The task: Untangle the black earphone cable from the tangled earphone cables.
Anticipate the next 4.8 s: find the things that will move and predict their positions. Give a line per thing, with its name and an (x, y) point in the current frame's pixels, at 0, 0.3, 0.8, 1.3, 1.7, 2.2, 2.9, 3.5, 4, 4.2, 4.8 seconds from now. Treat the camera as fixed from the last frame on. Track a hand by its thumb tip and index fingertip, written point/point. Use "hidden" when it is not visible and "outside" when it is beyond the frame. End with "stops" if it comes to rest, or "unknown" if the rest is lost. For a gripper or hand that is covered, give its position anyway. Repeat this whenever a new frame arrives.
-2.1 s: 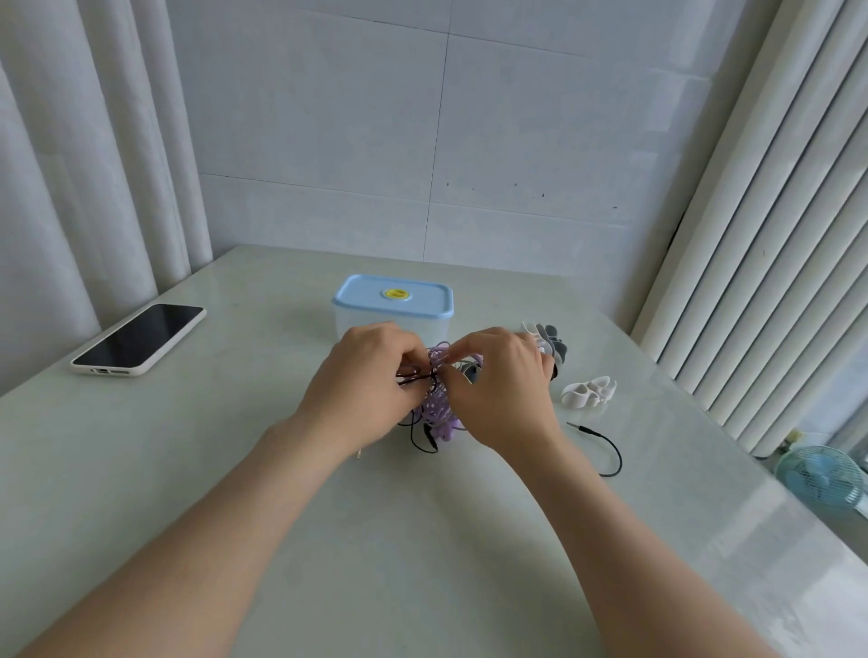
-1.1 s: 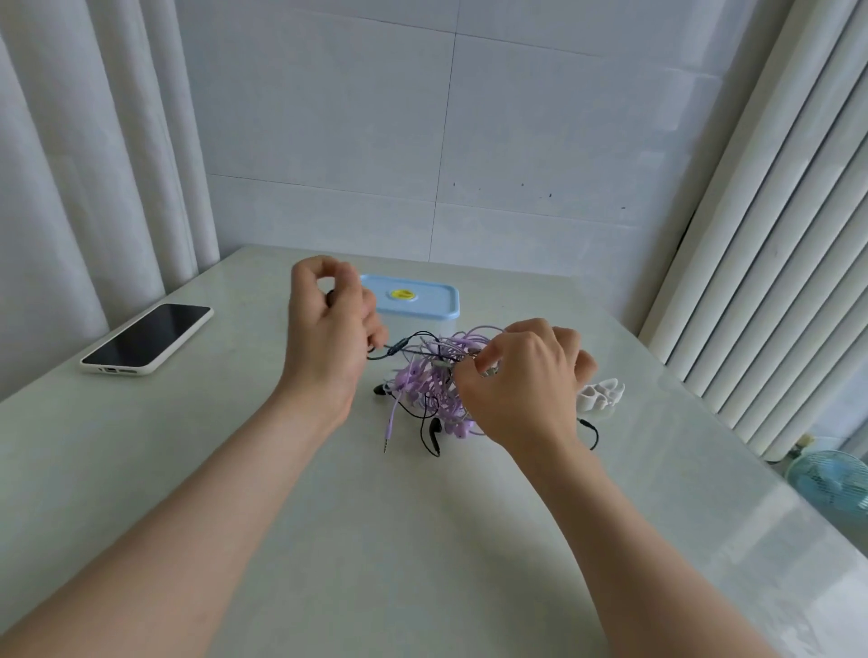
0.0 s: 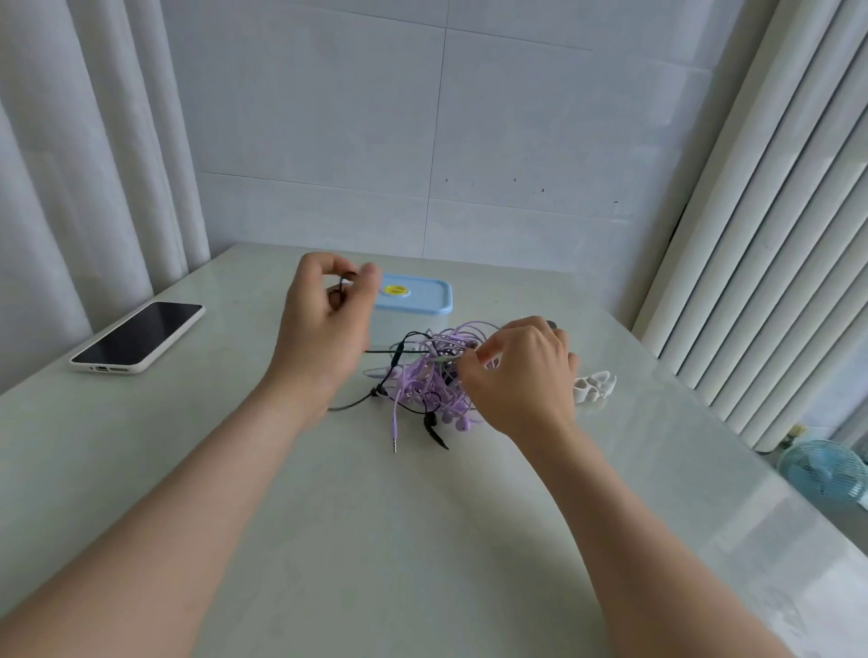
black earphone cable: (396, 351) (404, 349) (360, 345) (402, 353) (437, 333) (398, 351) (365, 338) (390, 359) (432, 337) stops
tangled purple and green earphones: (434, 379) (434, 375) (438, 371) (450, 353) (452, 360) (436, 358) (398, 367) (404, 370) (414, 361) stops
left hand: (370, 268)/(355, 279) (417, 356)/(403, 354) (340, 283)/(340, 287) (339, 357)/(328, 374) (423, 336)/(426, 339) (402, 305)/(396, 319) (329, 320)/(345, 323) (370, 330)/(390, 339) (415, 357)/(390, 331) (425, 362)/(384, 323) (435, 414)/(397, 321)
right hand: (471, 355)/(475, 368) (471, 350)/(475, 361) (479, 342)/(478, 346) (483, 301)/(484, 309) (474, 311)/(471, 317) (464, 320)/(458, 319) (443, 377)/(455, 415) (408, 404)/(452, 421) (457, 330)/(450, 348) (468, 327)/(461, 346) (465, 337)/(453, 350)

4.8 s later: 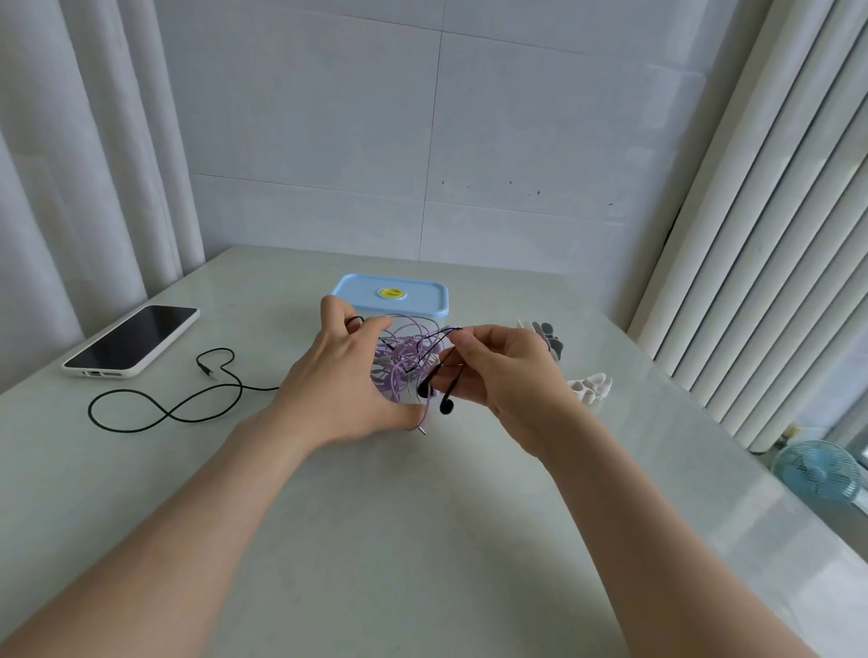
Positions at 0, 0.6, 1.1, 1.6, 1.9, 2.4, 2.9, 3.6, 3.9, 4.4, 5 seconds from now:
black earphone cable: (434, 342) (431, 357) (432, 355) (388, 336) (395, 337) (436, 358) (439, 364) (444, 370) (442, 377) (439, 364) (428, 346)
tangled purple and green earphones: (407, 361) (408, 365) (409, 365) (427, 379) (431, 382) (417, 370) (422, 375) (427, 385) (424, 384) (422, 385) (412, 400)
left hand: (432, 418)/(393, 324) (442, 415)/(398, 325) (432, 396)/(401, 322) (460, 434)/(427, 341) (452, 427)/(426, 347) (403, 392)/(388, 346) (429, 381)/(413, 367) (430, 368)/(419, 372) (418, 363)/(407, 368) (402, 343)/(401, 348) (412, 336)/(417, 344)
right hand: (461, 340)/(449, 353) (466, 360)/(454, 364) (457, 337)/(459, 361) (471, 330)/(478, 356) (482, 333)/(475, 373) (466, 376)/(463, 368) (472, 364)/(463, 367) (476, 371)/(459, 375) (469, 369)/(455, 376) (471, 350)/(459, 343) (434, 374)/(431, 381)

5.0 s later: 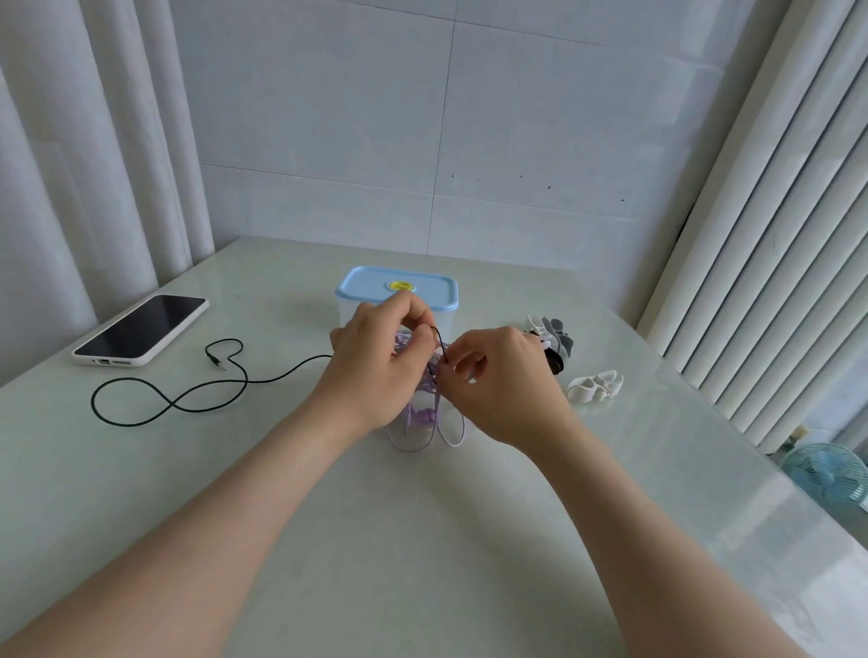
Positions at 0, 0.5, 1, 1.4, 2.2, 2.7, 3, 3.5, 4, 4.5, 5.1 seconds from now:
black earphone cable: (439, 339) (431, 329) (439, 330) (430, 338) (440, 347) (457, 351) (444, 355) (424, 387) (409, 380) (440, 345) (391, 331)
tangled purple and green earphones: (422, 393) (419, 368) (427, 375) (426, 383) (432, 376) (434, 383) (419, 380) (406, 385) (394, 385) (405, 362) (413, 385)
left hand: (423, 329)/(428, 338) (448, 360)/(419, 348) (480, 384)/(440, 360) (461, 371)/(426, 357) (457, 362)/(446, 349) (441, 383)/(425, 364) (403, 360)/(411, 361) (365, 320)/(393, 342) (367, 341)/(393, 335) (380, 315)/(374, 320) (390, 340)/(404, 327)
right hand: (445, 368)/(442, 375) (466, 332)/(460, 339) (476, 326)/(474, 332) (481, 315)/(476, 314) (480, 348)/(468, 333) (541, 320)/(507, 283) (516, 362)/(510, 381) (499, 362)/(485, 356) (420, 385)/(421, 373) (478, 346)/(475, 356) (415, 392)/(421, 376)

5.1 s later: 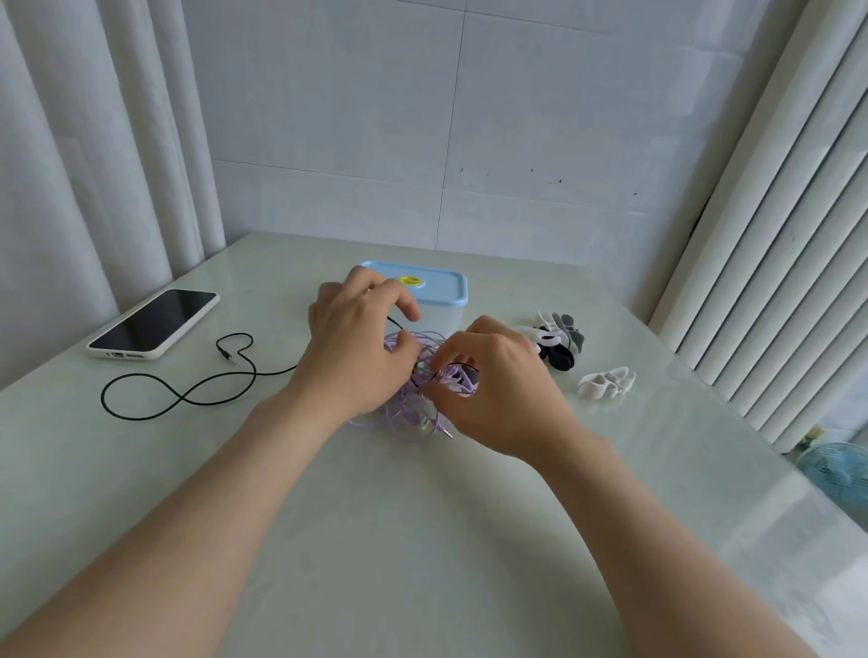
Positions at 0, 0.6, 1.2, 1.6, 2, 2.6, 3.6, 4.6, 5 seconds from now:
black earphone cable: (400, 326) (447, 373) (440, 358) (452, 334) (447, 312) (433, 325) (456, 347) (445, 351) (441, 347)
tangled purple and green earphones: (422, 380) (430, 376) (430, 376) (431, 381) (424, 381) (420, 383) (444, 381) (435, 405) (438, 396)
left hand: (399, 335)/(413, 322) (395, 374)/(429, 378) (441, 368)/(438, 366) (440, 330)/(434, 336) (427, 311)/(429, 319) (447, 334)/(426, 326) (471, 381)/(465, 373) (460, 367)/(453, 355) (458, 349)/(443, 370)
right hand: (424, 387)/(430, 371) (452, 377)/(446, 372) (464, 361)/(448, 373) (480, 358)/(469, 347) (444, 343)/(443, 344) (470, 324)/(462, 327) (507, 293)/(496, 306) (487, 329)/(491, 338) (484, 339)/(472, 317)

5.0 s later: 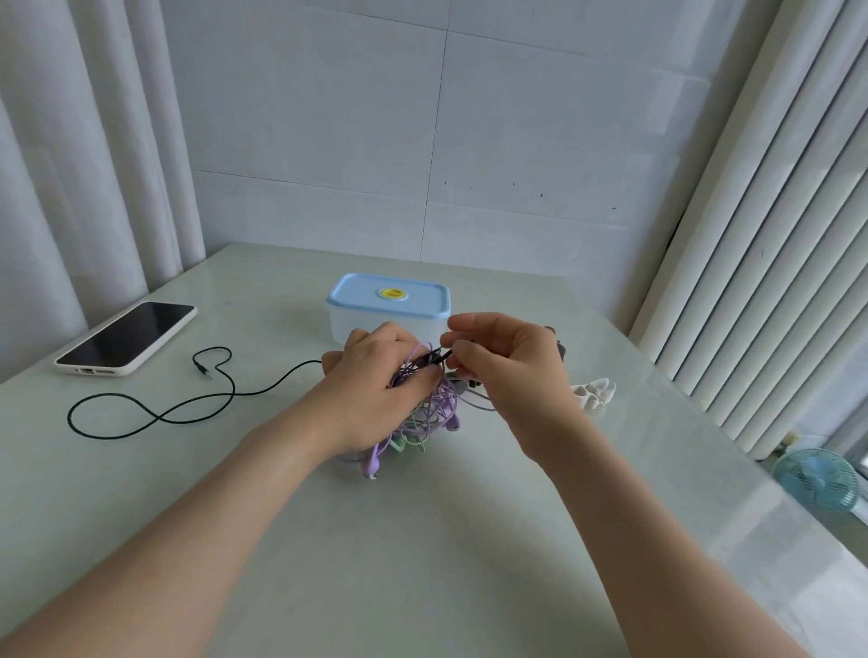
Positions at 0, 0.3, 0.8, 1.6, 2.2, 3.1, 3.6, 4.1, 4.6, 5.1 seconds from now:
black earphone cable: (423, 361) (419, 371) (430, 367) (425, 371) (427, 356) (432, 363) (442, 367) (450, 368) (438, 348) (415, 389)
tangled purple and green earphones: (420, 410) (420, 411) (417, 409) (418, 412) (415, 414) (422, 415) (425, 413) (426, 408) (405, 375) (392, 397)
left hand: (440, 363)/(426, 384) (442, 369)/(440, 391) (438, 365)/(435, 360) (436, 373)/(436, 365) (424, 346)/(425, 371) (470, 387)/(433, 377) (447, 382)/(421, 369) (430, 391)/(387, 391) (403, 350)/(360, 352) (322, 342)/(334, 354)
right hand: (466, 352)/(454, 330) (468, 339)/(468, 319) (520, 361)/(480, 339) (466, 334)/(453, 356) (488, 326)/(474, 337) (483, 317)/(472, 334) (508, 284)/(501, 305) (518, 288)/(521, 313) (511, 336)/(521, 353) (464, 354)/(463, 378)

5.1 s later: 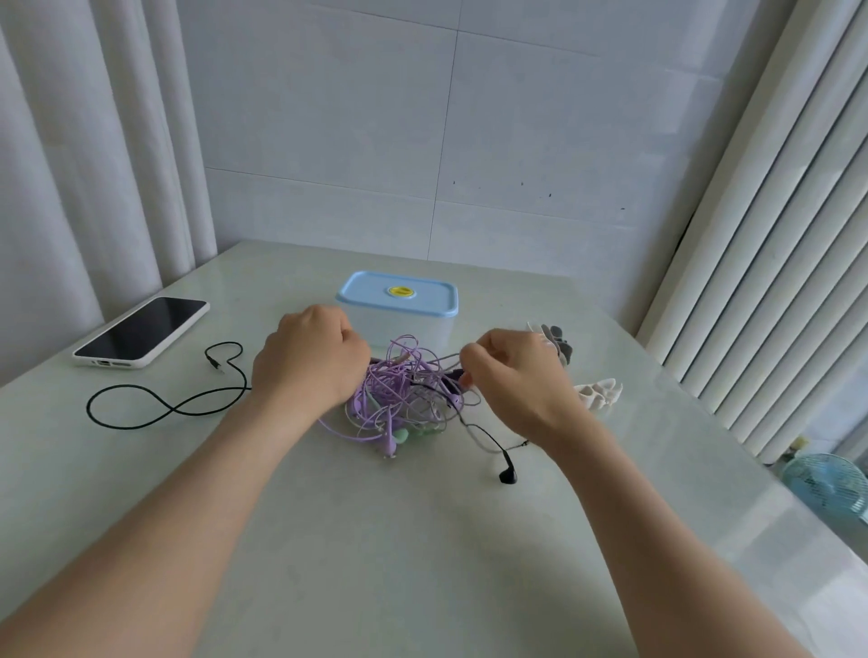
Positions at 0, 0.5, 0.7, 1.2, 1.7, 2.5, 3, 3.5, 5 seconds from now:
black earphone cable: (423, 385) (378, 366) (431, 373) (449, 363) (381, 362) (441, 375) (398, 365) (440, 351) (429, 376)
tangled purple and green earphones: (400, 393) (395, 393) (404, 385) (414, 381) (421, 398) (420, 400) (433, 410) (413, 388) (404, 395)
left hand: (332, 338)/(343, 350) (349, 366)/(377, 365) (368, 349)/(368, 364) (378, 317)/(381, 334) (385, 336)/(393, 366) (400, 342)/(404, 355) (462, 387)/(439, 354) (420, 350)/(397, 352) (399, 343)/(404, 332)
right hand: (472, 352)/(471, 375) (407, 397)/(431, 406) (454, 372)/(435, 378) (476, 365)/(456, 375) (484, 361)/(463, 385) (458, 374)/(442, 391) (448, 366)/(439, 382) (465, 351)/(454, 368) (480, 395)/(447, 395)

